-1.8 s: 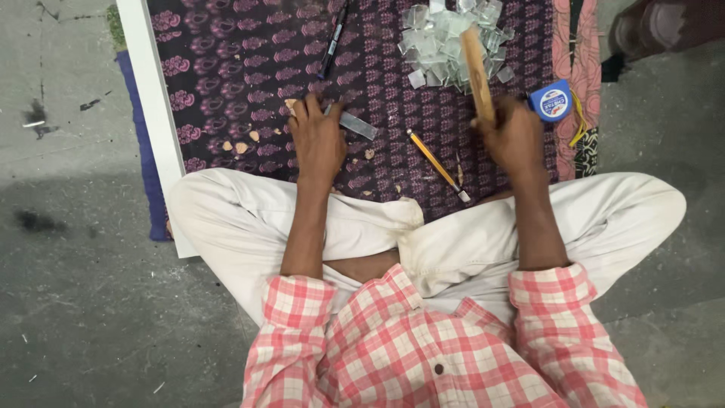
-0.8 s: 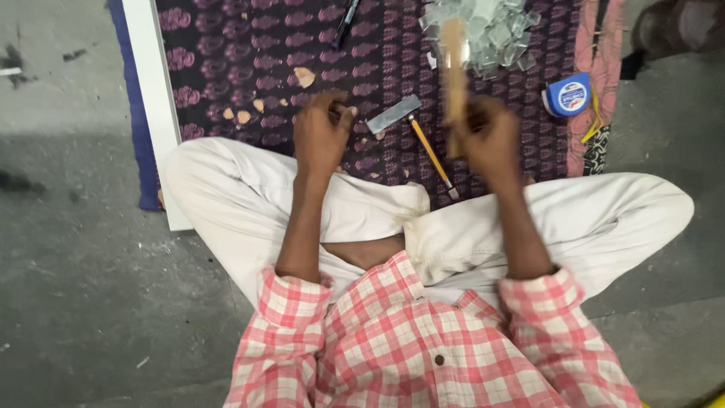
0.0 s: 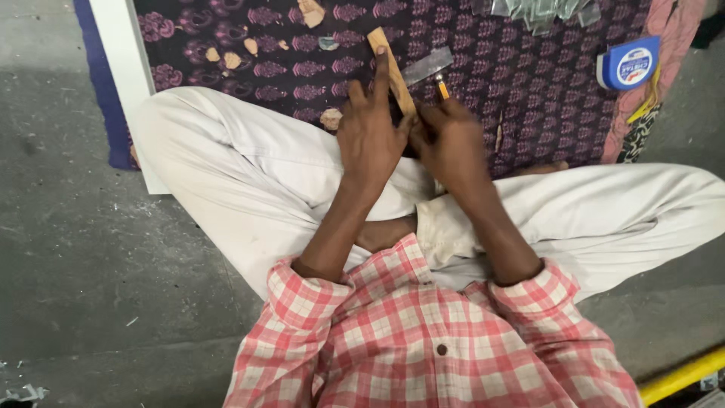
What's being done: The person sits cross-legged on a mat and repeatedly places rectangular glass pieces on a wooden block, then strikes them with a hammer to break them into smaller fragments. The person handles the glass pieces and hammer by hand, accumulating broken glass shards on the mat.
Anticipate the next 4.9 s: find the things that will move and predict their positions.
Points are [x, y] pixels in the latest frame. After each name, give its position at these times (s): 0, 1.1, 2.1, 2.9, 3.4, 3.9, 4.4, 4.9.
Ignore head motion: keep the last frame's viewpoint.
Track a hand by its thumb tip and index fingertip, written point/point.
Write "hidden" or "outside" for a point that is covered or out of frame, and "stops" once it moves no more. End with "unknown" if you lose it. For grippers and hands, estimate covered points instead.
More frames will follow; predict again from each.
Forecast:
wooden stick: [397, 84] [400, 88] [400, 60] [416, 72] stops
yellow-handled glass cutter: [454, 118] [489, 131] [460, 106] [483, 124] [475, 114] [482, 105] [475, 101] [490, 111]
left hand: [411, 116]/[379, 49] [414, 120]/[383, 52] [398, 100]/[386, 46] [429, 103]/[405, 47] [429, 89]/[396, 47] [425, 99]/[398, 51] [417, 100]/[402, 53] [429, 105]/[408, 49]
right hand: [417, 130]/[421, 107] [456, 100]/[464, 90] [416, 73]/[414, 59] [436, 88]/[434, 73] [433, 77]/[434, 62] [434, 77]/[438, 59] [431, 70]/[428, 53] [439, 80]/[445, 62]

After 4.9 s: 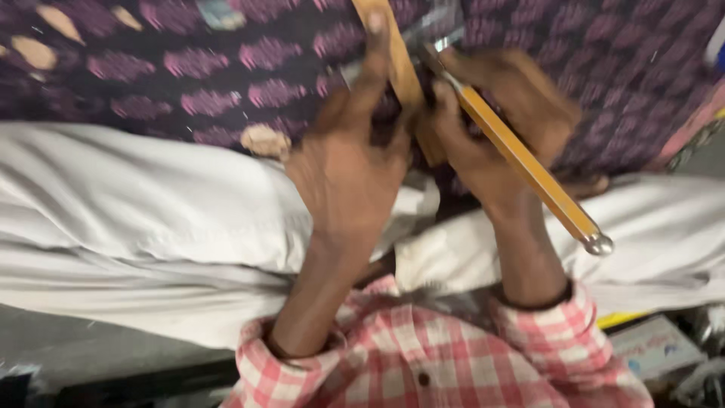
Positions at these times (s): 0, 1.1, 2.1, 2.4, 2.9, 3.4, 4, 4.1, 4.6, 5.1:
wooden stick: [401, 70] [383, 19] [427, 61] [423, 60] [420, 60] [419, 54] [418, 45] [412, 45] [390, 39] [437, 65]
yellow-handled glass cutter: [519, 153] [485, 134] [534, 154] [525, 156] [525, 164] [526, 156] [511, 150] [504, 150] [505, 166] [564, 138]
left hand: [416, 106]/[376, 19] [393, 88]/[368, 8] [431, 93]/outside [427, 88]/outside [425, 79]/outside [422, 79]/[390, 13] [415, 86]/[396, 20] [409, 84]/[388, 16] [408, 80]/[371, 9] [448, 102]/outside
right hand: [435, 75]/[449, 48] [420, 66]/[428, 32] [458, 84]/[477, 61] [452, 81]/[467, 55] [449, 81]/[466, 64] [452, 74]/[465, 54] [434, 63]/[448, 40] [431, 60]/[443, 40] [423, 63]/[429, 42] [489, 97]/[497, 68]

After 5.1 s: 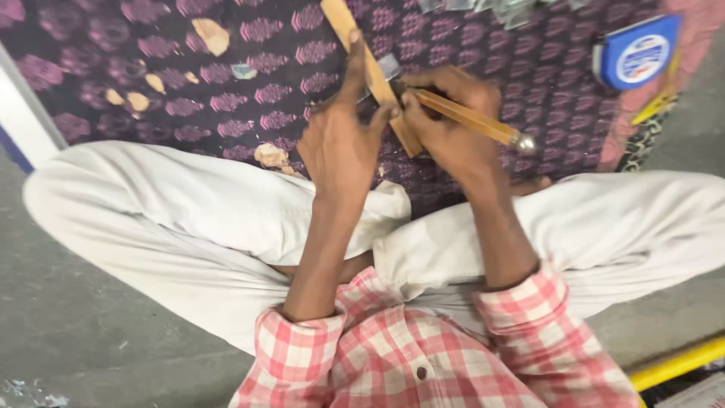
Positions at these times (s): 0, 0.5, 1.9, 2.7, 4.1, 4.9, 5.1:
wooden stick: [373, 77] [379, 83] [418, 102] stops
yellow-handled glass cutter: [462, 114] [389, 133] [422, 137] [397, 150] [398, 154] [383, 153] [384, 151]
rectangular glass strip: [365, 83] [360, 77] [355, 90] [357, 89] [341, 100] [350, 84] [349, 85]
left hand: [392, 108]/[350, 29] [332, 108]/[310, 82] [298, 108]/[301, 108] [305, 107]/[307, 106] [305, 111]/[308, 106] [315, 102]/[299, 63] [311, 103]/[298, 62]
right hand: [406, 92]/[407, 73] [398, 127]/[412, 103] [435, 173]/[418, 150] [416, 177]/[399, 153] [413, 178]/[394, 158] [398, 179]/[380, 160] [401, 180]/[383, 158]

